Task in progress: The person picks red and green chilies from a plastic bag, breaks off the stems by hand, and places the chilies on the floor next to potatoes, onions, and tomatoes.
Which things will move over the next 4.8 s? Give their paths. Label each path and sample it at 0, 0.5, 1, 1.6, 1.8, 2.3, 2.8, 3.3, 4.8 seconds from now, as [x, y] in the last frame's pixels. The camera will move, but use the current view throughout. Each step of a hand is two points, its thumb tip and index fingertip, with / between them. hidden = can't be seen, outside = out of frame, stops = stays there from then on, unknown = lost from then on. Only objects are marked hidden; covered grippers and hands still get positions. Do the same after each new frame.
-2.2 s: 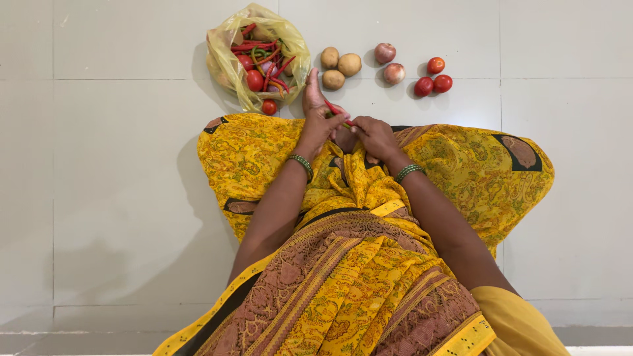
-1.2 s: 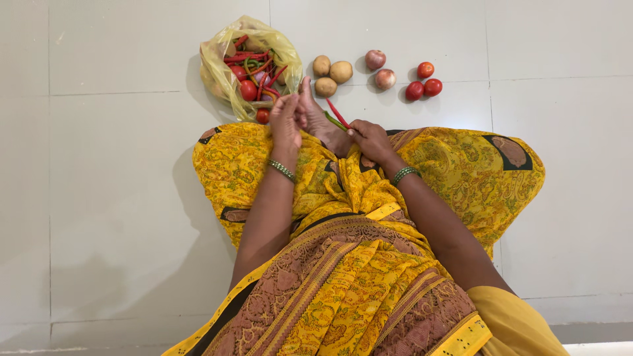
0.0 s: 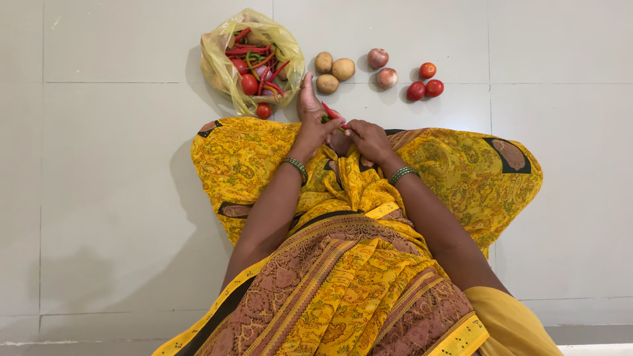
left hand: [342, 122]/[327, 94] [336, 115]/[317, 93] [308, 97]/[306, 100] [337, 113]/[331, 98] [310, 93]/[308, 94] [342, 114]/[341, 109] [339, 113]/[325, 88] [318, 96]/[319, 98] [321, 97]/[323, 100]

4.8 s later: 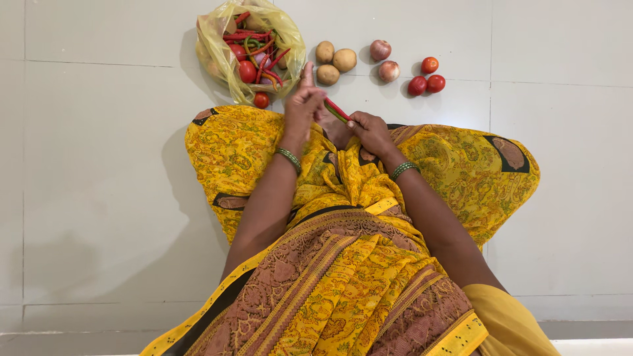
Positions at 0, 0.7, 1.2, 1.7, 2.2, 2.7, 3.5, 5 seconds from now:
left hand: [322, 90]/[324, 93] [335, 104]/[321, 76] [344, 108]/[339, 100] [316, 84]/[317, 86] [339, 107]/[331, 87] [348, 114]/[344, 110] [349, 114]/[346, 111] [323, 86]/[313, 72]

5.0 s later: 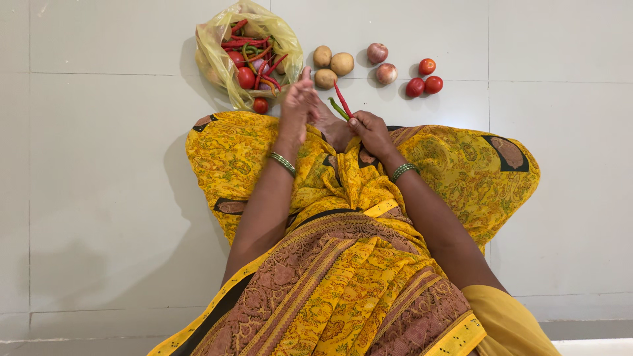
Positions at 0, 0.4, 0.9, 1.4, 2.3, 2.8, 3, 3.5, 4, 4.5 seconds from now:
red and green chili pair: [341, 105] [333, 114] [362, 91] [358, 96] [358, 107] stops
bunch of long red chilies: hidden hidden hidden hidden [271, 63] [202, 53] [211, 58] [328, 113] [328, 112] [344, 151]
left hand: [319, 90]/[309, 76] [336, 110]/[324, 85] [281, 82]/[283, 85] [219, 55]/[222, 59] [269, 69]/[269, 69] [211, 52]/[207, 47] [221, 56]/[216, 49] [327, 109]/[315, 78] [327, 108]/[323, 89] [347, 126]/[322, 82]
right hand: [350, 120]/[350, 125] [346, 126]/[348, 127] [375, 102]/[380, 106] [369, 106]/[372, 98] [332, 136]/[339, 124] [331, 133]/[338, 122] [332, 134]/[339, 122] [365, 106]/[356, 101] [356, 118]/[355, 110] [360, 133]/[360, 111]

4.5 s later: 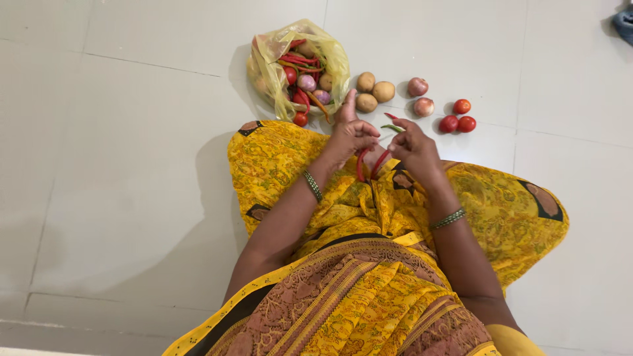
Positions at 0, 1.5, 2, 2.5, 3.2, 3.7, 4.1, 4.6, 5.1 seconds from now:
bunch of long red chilies: [371, 163] [377, 141] [378, 142] [397, 136] [398, 137] [363, 159] [408, 143] [369, 154] [360, 162]
left hand: [378, 140]/[359, 96] [377, 142]/[380, 136] [379, 143]/[382, 137] [363, 130]/[365, 118] [375, 141]/[373, 157] [377, 142]/[378, 158] [372, 141]/[373, 156] [378, 149]/[375, 162] [370, 139]/[377, 155]
right hand: [391, 147]/[393, 128] [388, 139]/[389, 133] [388, 142]/[390, 137] [421, 133]/[421, 129] [421, 131]/[423, 129] [381, 147]/[381, 141] [432, 136]/[432, 133] [389, 143]/[390, 139] [382, 148]/[382, 142]

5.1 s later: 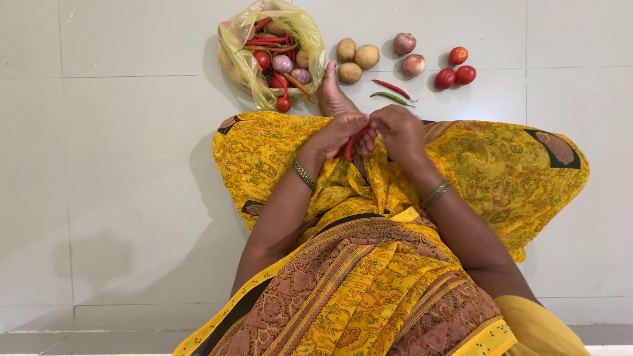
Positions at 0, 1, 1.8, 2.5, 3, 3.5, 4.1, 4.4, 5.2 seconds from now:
bunch of long red chilies: [355, 139] [363, 133] [368, 127] [363, 130] [347, 146] [379, 122] [369, 118] [367, 129] [355, 123]
left hand: [362, 113]/[374, 128] [369, 126]/[370, 138] [369, 126]/[370, 138] [367, 128]/[371, 138] [364, 127]/[370, 135] [365, 125]/[374, 129] [365, 125]/[369, 130] [366, 128]/[371, 127] [362, 122]/[360, 120]
right hand: [377, 121]/[375, 114] [381, 114]/[381, 109] [389, 109]/[390, 104] [382, 111]/[382, 107] [368, 121]/[367, 119] [398, 105]/[399, 101] [389, 104]/[398, 91] [367, 114]/[365, 115] [360, 128]/[365, 125]

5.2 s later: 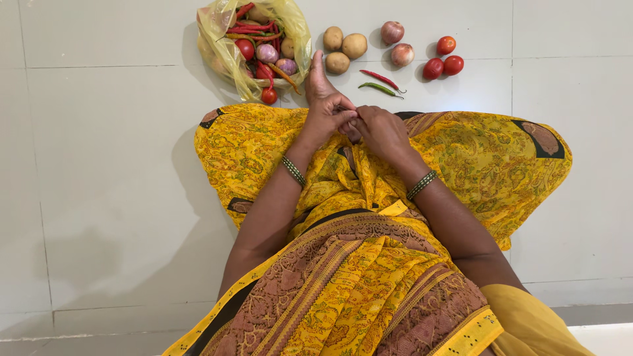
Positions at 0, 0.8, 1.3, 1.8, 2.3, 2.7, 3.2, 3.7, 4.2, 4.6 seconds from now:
left hand: [356, 114]/[354, 112] [342, 101]/[339, 103] [341, 102]/[337, 104] [336, 100]/[332, 102] [343, 103]/[339, 103] [335, 96]/[331, 97] [337, 96]/[335, 82] [338, 98]/[336, 94] [342, 100]/[338, 100] [335, 95]/[331, 96]

